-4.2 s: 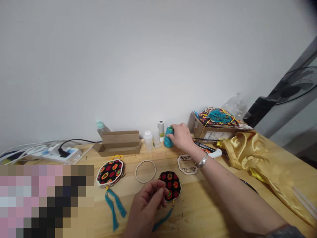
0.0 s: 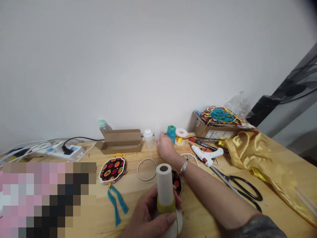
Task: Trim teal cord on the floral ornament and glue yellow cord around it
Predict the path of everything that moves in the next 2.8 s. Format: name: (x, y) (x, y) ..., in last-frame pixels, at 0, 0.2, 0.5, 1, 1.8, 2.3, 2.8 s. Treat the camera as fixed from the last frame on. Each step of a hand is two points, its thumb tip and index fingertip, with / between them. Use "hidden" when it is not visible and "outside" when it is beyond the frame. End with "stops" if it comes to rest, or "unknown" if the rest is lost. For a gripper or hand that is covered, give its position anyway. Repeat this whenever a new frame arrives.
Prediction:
white cone spool with yellow thread: (166, 200) (163, 193) (157, 182) (158, 181) (157, 182) (158, 182) (159, 180)
left hand: (174, 214)/(177, 195) (171, 203)/(172, 187) (165, 185)/(162, 175) (165, 183)/(163, 174) (165, 184)/(164, 176) (167, 184)/(165, 177) (167, 185)/(166, 177)
right hand: (156, 139)/(158, 137) (160, 147)/(159, 143) (188, 174)/(184, 177) (220, 168)/(215, 166) unknown

